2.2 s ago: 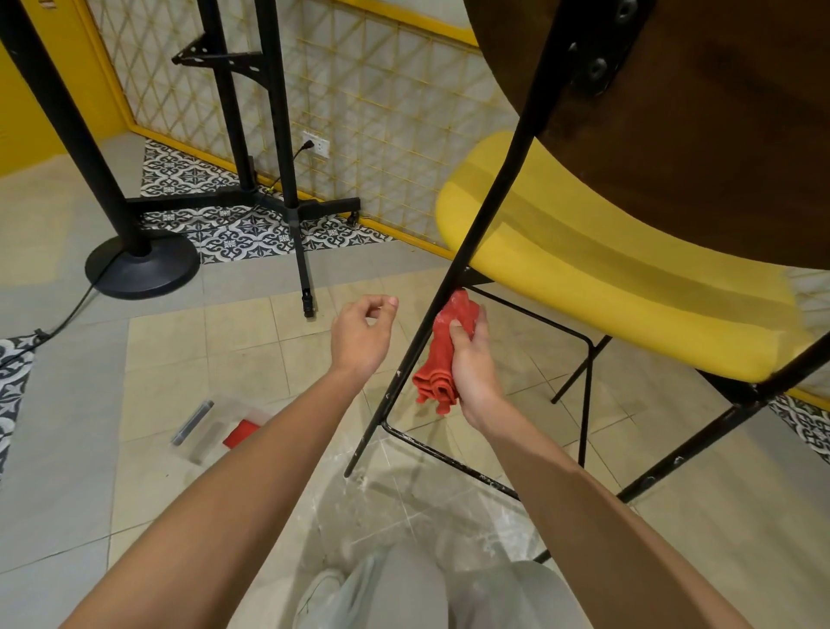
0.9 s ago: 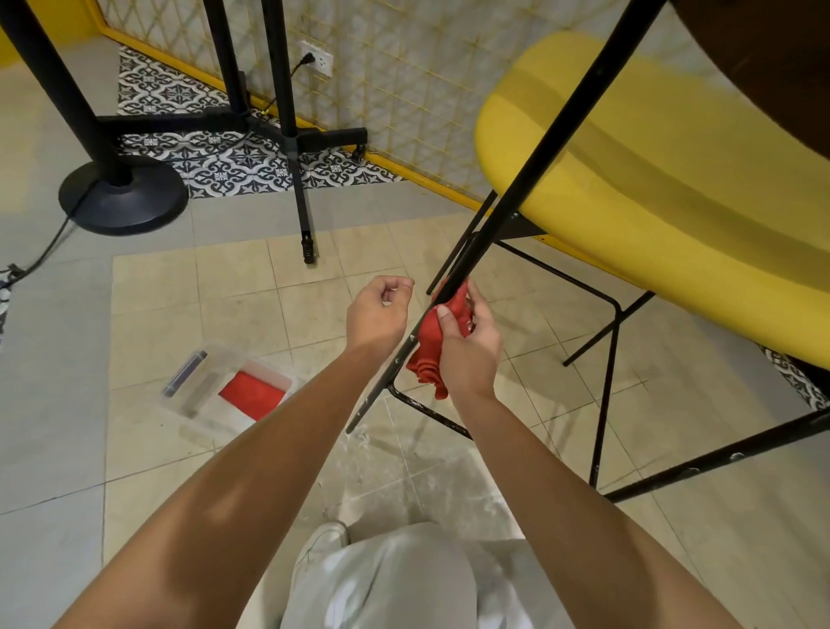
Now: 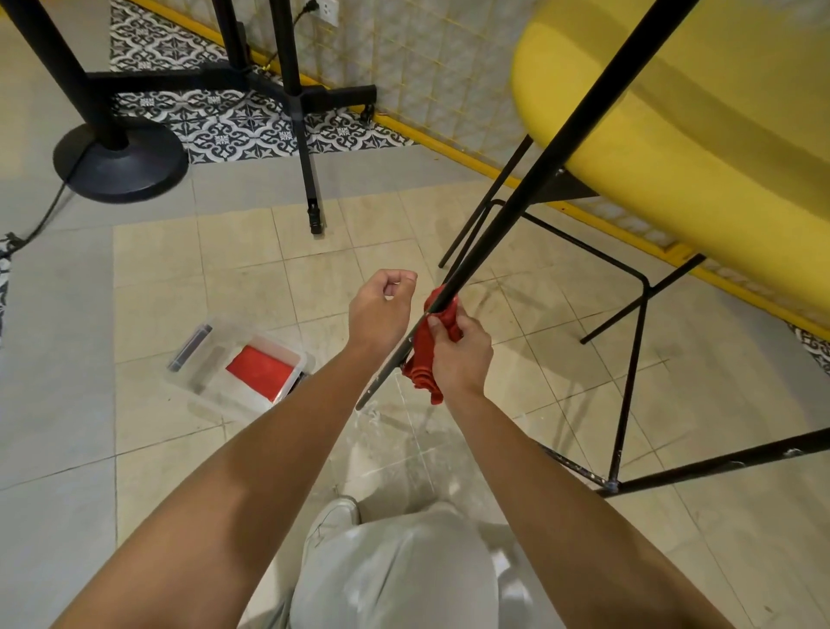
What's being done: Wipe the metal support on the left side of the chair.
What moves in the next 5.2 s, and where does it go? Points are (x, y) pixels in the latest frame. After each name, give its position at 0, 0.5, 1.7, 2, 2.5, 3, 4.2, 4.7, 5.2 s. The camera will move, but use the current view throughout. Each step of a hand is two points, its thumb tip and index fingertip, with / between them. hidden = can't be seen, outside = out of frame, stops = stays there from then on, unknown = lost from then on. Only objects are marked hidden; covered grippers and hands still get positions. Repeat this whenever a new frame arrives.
red cloth: (428, 345) (442, 338) (430, 357) (415, 303) (448, 303) (435, 326) (417, 344) (396, 369) (406, 352)
left hand: (408, 271)/(413, 275) (406, 280)/(412, 283) (419, 312)/(415, 318) (409, 249)/(384, 248) (442, 257)/(434, 234) (426, 284)/(427, 264) (408, 316)/(418, 299) (386, 340)/(393, 329) (397, 321)/(407, 309)
right hand: (430, 316)/(440, 300) (444, 309)/(459, 286) (441, 323)/(431, 307) (483, 298)/(471, 293) (490, 283)/(479, 277) (476, 292)/(454, 289) (448, 310)/(420, 312) (441, 323)/(424, 323) (438, 309)/(412, 316)

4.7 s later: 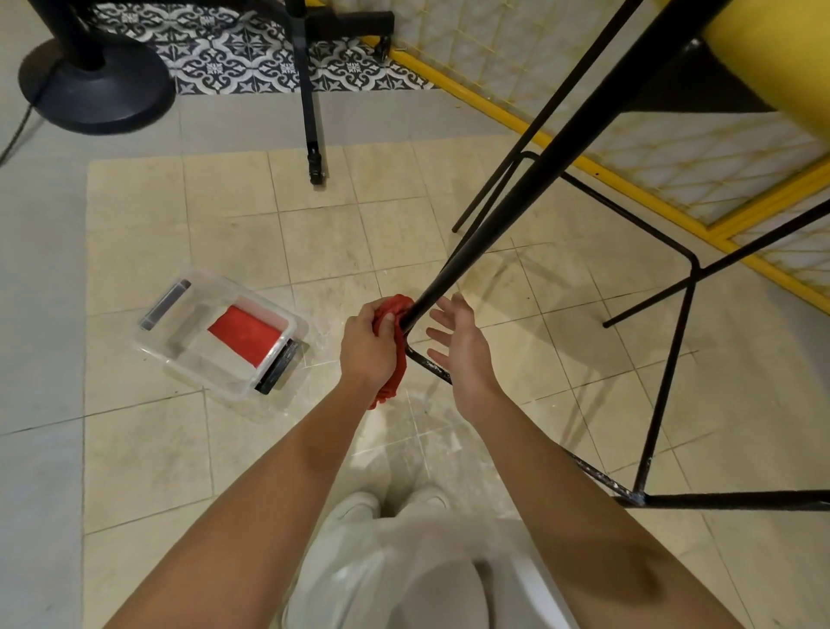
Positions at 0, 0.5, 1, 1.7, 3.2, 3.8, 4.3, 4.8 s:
red cloth: (394, 348) (407, 329) (401, 342) (464, 286) (480, 366) (455, 309) (425, 329) (436, 294)
left hand: (384, 311)/(393, 298) (398, 289)/(411, 276) (393, 299)/(398, 290) (451, 223)/(454, 200) (507, 346)/(492, 304) (412, 283)/(413, 249) (403, 274)/(410, 248) (389, 273)/(402, 250)
right hand: (452, 295)/(431, 294) (450, 277)/(416, 285) (460, 283)/(424, 293) (516, 257)/(459, 258) (474, 314)/(476, 302) (477, 268)/(509, 253) (436, 286)/(462, 289) (450, 251)/(488, 261)

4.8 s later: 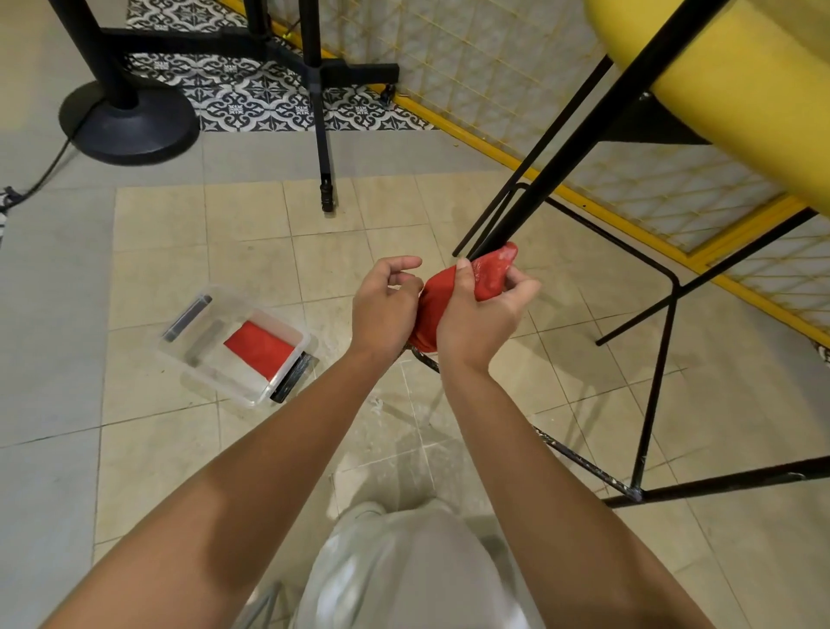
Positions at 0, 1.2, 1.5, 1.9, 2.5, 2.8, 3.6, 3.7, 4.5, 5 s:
red cloth: (453, 293) (411, 362) (430, 343) (411, 364) (417, 345) (406, 351) (450, 317) (448, 318) (484, 320) (438, 315)
left hand: (411, 277)/(422, 258) (399, 292)/(408, 278) (397, 301)/(405, 285) (394, 306)/(404, 293) (399, 308)/(409, 294) (393, 316)/(403, 302) (408, 295)/(421, 280) (413, 294)/(431, 280) (410, 296)/(427, 287) (397, 295)/(412, 287)
right hand: (464, 257)/(497, 265) (417, 329)/(430, 321) (437, 316)/(448, 307) (416, 340)/(424, 323) (427, 323)/(442, 309) (410, 332)/(431, 320) (462, 293)/(471, 270) (458, 293)/(470, 273) (488, 301)/(498, 276) (430, 311)/(429, 303)

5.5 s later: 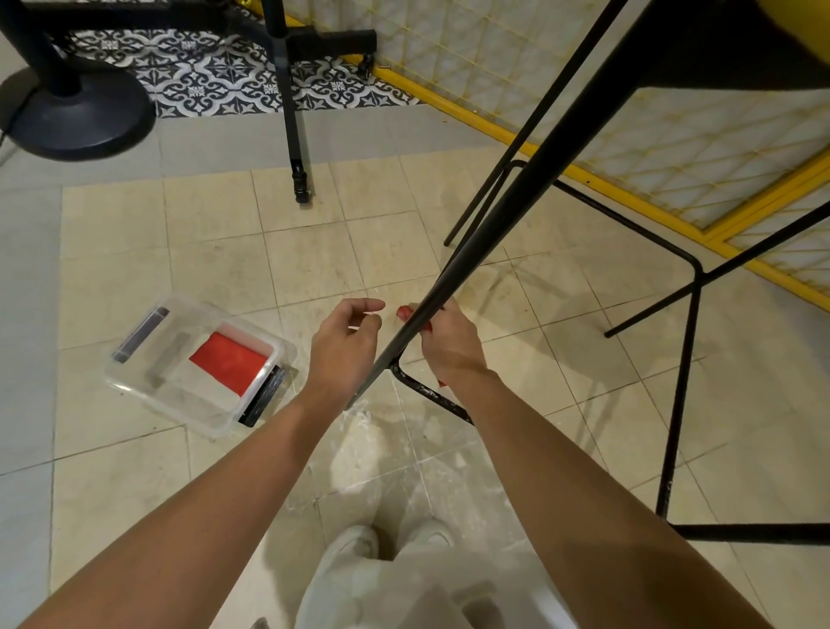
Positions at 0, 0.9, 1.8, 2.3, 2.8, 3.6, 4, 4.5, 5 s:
red cloth: (418, 320) (413, 365) (422, 348) (407, 355) (411, 366) (451, 385) (375, 426) (342, 390) (372, 386)
left hand: (370, 313)/(383, 301) (373, 336)/(378, 314) (370, 320)/(379, 302) (365, 321)/(377, 304) (371, 338)/(383, 317) (360, 350)/(372, 331) (359, 374)/(343, 364) (336, 357)/(316, 341) (367, 351)/(375, 346)
right hand: (416, 321)/(413, 310) (421, 372)/(401, 359) (419, 330)/(408, 313) (408, 350)/(397, 335) (415, 377)/(395, 358) (425, 392)/(393, 372) (370, 400)/(361, 356) (384, 412)/(382, 366) (386, 400)/(388, 352)

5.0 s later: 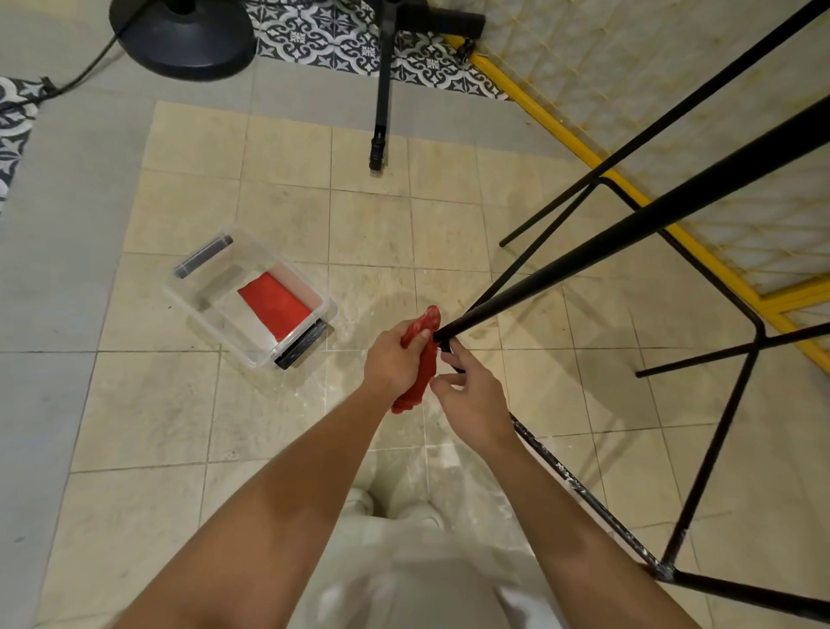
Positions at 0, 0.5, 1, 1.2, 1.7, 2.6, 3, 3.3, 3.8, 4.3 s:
red cloth: (420, 359) (427, 354) (413, 360) (399, 365) (390, 367) (391, 364) (380, 374) (384, 373) (372, 382) (375, 380)
left hand: (425, 324)/(431, 323) (432, 323)/(440, 317) (419, 337)/(422, 326) (403, 341)/(407, 336) (393, 346)/(401, 347) (390, 351)/(394, 342) (379, 354)/(386, 352) (380, 357)/(388, 348) (372, 360)/(379, 361) (373, 360)/(379, 354)
right hand: (437, 375)/(447, 330) (429, 383)/(430, 341) (404, 396)/(409, 353) (403, 388)/(424, 350) (389, 379)/(400, 347) (393, 389)/(407, 359) (382, 380)/(398, 346) (386, 385)/(383, 348) (385, 394)/(390, 365) (383, 388)/(384, 355)

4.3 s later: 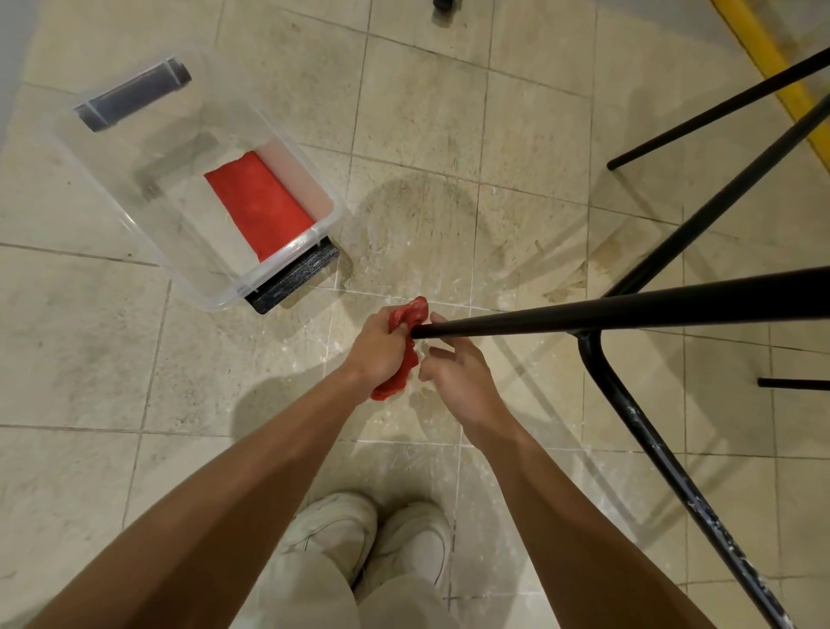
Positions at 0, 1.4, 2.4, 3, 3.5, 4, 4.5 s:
red cloth: (405, 348) (486, 328) (396, 346) (400, 348) (442, 354) (542, 454) (636, 400)
left hand: (405, 316)/(414, 307) (483, 323)/(492, 286) (399, 320)/(409, 309) (400, 324)/(409, 309) (443, 324)/(455, 300) (542, 427)/(601, 391) (648, 417)/(678, 359)
right hand: (419, 368)/(425, 313) (473, 395)/(489, 319) (451, 384)/(454, 318) (442, 379)/(447, 315) (463, 394)/(476, 321) (611, 507)/(612, 391) (756, 579)/(784, 444)

